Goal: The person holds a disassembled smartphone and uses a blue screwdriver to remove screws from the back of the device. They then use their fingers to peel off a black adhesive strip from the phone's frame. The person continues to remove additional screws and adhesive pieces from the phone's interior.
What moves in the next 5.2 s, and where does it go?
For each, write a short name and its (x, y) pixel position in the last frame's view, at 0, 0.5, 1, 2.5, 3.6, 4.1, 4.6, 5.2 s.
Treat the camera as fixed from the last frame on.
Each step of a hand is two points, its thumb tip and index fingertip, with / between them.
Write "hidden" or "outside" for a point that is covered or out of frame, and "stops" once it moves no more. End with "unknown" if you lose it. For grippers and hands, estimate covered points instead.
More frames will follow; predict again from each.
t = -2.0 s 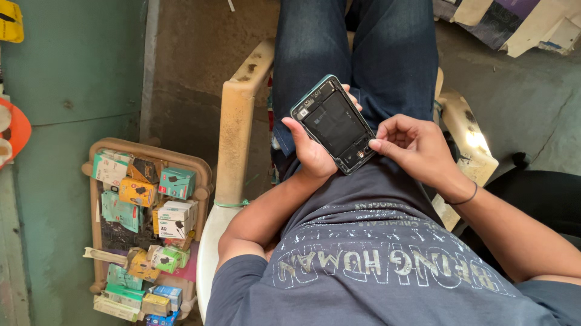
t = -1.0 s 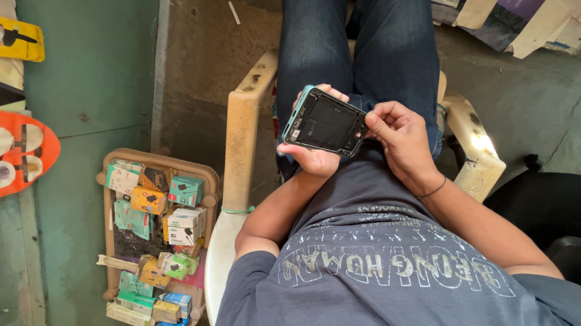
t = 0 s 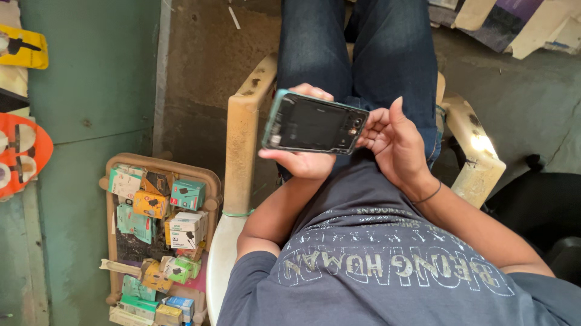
smartphone with back cover removed: (315, 124) (316, 119) (318, 117) (364, 138) (359, 148) (364, 155) (366, 161) (371, 160)
left hand: (258, 154)/(302, 95) (247, 125)/(296, 80) (250, 115)/(304, 76) (337, 91)/(388, 113) (356, 94)/(390, 132) (344, 100)/(391, 145) (344, 107)/(390, 140) (346, 106)/(396, 133)
right hand: (397, 102)/(366, 122) (407, 108)/(365, 124) (407, 113)/(366, 126) (373, 107)/(375, 85) (376, 119)/(370, 100) (378, 141)/(373, 122) (372, 153)/(367, 138) (369, 166)/(367, 152)

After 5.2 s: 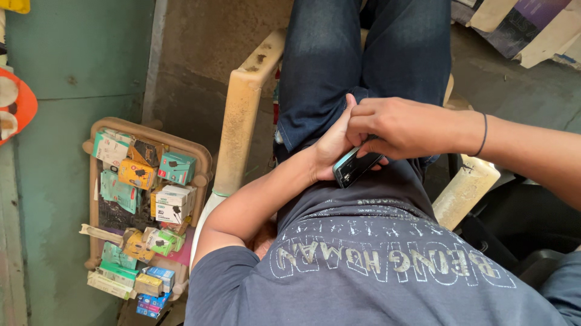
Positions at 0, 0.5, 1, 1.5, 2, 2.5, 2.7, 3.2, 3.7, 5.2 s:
smartphone with back cover removed: (365, 154) (372, 147) (379, 140) (380, 139) (380, 139) (377, 135) (362, 138) (365, 121) (360, 96) (350, 100)
left hand: (346, 95)/(394, 128) (346, 96)/(392, 126) (373, 108)/(388, 135) (369, 126)/(379, 131) (381, 132)/(387, 143) (384, 129)/(387, 141) (366, 104)/(384, 119) (364, 79)/(392, 109) (292, 97)/(357, 60) (339, 68)/(376, 85)
right hand: (363, 160)/(363, 146) (358, 167)/(358, 151) (351, 173)/(350, 157) (349, 162)/(340, 159) (364, 72)/(397, 74) (315, 170)/(305, 159) (346, 146)/(329, 116) (402, 130)/(375, 77) (380, 135)/(394, 78) (373, 75)/(355, 54)

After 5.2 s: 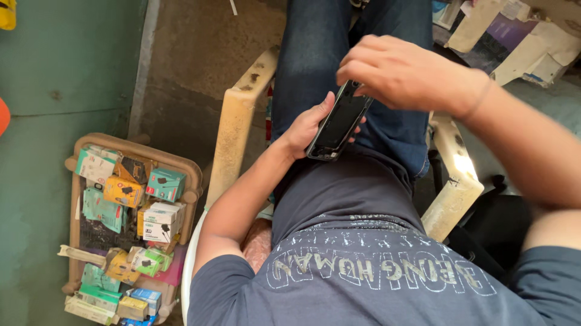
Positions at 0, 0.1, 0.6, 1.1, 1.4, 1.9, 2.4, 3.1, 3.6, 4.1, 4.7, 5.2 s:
smartphone with back cover removed: (341, 120) (342, 119) (347, 122) (348, 123) (350, 124) (349, 123) (347, 123) (345, 124) (346, 125) (345, 123) (363, 136) (369, 155)
left hand: (330, 89)/(365, 105) (334, 87)/(366, 106) (348, 89)/(367, 119) (354, 94)/(368, 122) (356, 97)/(370, 122) (355, 96)/(369, 120) (351, 95)/(368, 122) (351, 93)/(372, 115) (349, 95)/(370, 118) (342, 92)/(371, 113) (332, 105)/(388, 119) (335, 125)/(392, 139)
right hand: (363, 98)/(346, 79) (360, 95)/(342, 81) (360, 98)/(355, 84) (362, 104)/(359, 88) (366, 104)/(364, 90) (364, 102)/(362, 88) (354, 99)/(361, 81) (345, 101)/(356, 82) (345, 102)/(357, 84) (351, 95)/(364, 84) (399, 76)/(386, 85) (406, 91)/(391, 100)

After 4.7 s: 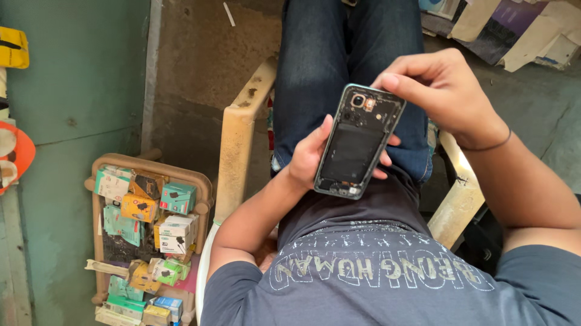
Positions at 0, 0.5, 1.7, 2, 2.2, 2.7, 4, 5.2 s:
smartphone with back cover removed: (359, 141) (364, 161) (360, 151) (361, 151) (360, 150) (354, 142) (334, 138) (331, 139)
left hand: (326, 113)/(382, 123) (329, 134)/(386, 143) (318, 139)/(381, 138) (319, 138)/(381, 138) (319, 138)/(380, 134) (315, 146)/(368, 113) (284, 119)/(358, 126) (284, 114)/(356, 121)
right hand: (387, 82)/(377, 91) (394, 97)/(381, 106) (425, 100)/(387, 106) (416, 112)/(387, 108) (409, 115)/(388, 109) (380, 146)/(387, 88) (324, 193)/(351, 163) (316, 198)/(353, 161)

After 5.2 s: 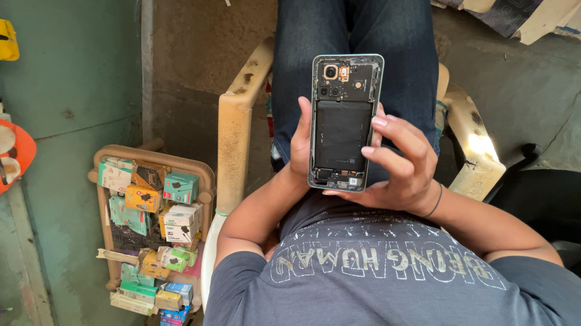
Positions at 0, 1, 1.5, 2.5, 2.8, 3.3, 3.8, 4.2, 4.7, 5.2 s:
smartphone with back cover removed: (345, 123) (356, 129) (358, 131) (364, 151) (370, 159) (371, 160) (373, 171) (378, 190) (378, 200) (385, 211)
left hand: (295, 96)/(373, 104) (315, 112)/(364, 107) (319, 115)/(373, 113) (334, 132)/(380, 143) (340, 141)/(386, 147) (340, 145)/(386, 149) (347, 158)/(385, 153) (365, 182)/(385, 161) (372, 192)/(386, 185) (381, 204)/(391, 196)
right hand: (326, 186)/(370, 146) (356, 156)/(357, 130) (360, 164)/(357, 152) (385, 162)/(387, 157) (397, 132)/(398, 135) (402, 132)/(399, 134) (404, 156)/(401, 155) (400, 178)/(384, 172) (395, 187)/(387, 183) (402, 199)/(391, 195)

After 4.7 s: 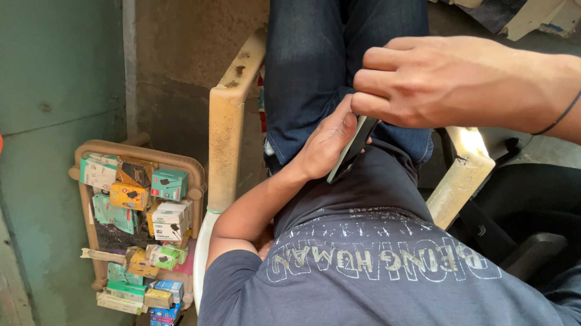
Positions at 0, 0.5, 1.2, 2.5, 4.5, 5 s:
smartphone with back cover removed: (359, 134) (372, 172) (383, 148) (398, 157) (375, 136) (351, 108)
left hand: (346, 115)/(374, 113) (367, 161)/(382, 151) (376, 133)/(390, 124) (381, 139)/(406, 137) (345, 111)/(401, 107) (311, 87)/(372, 77)
right hand: (390, 104)/(374, 94) (399, 149)/(382, 144) (410, 115)/(401, 107) (422, 125)/(415, 114) unknown

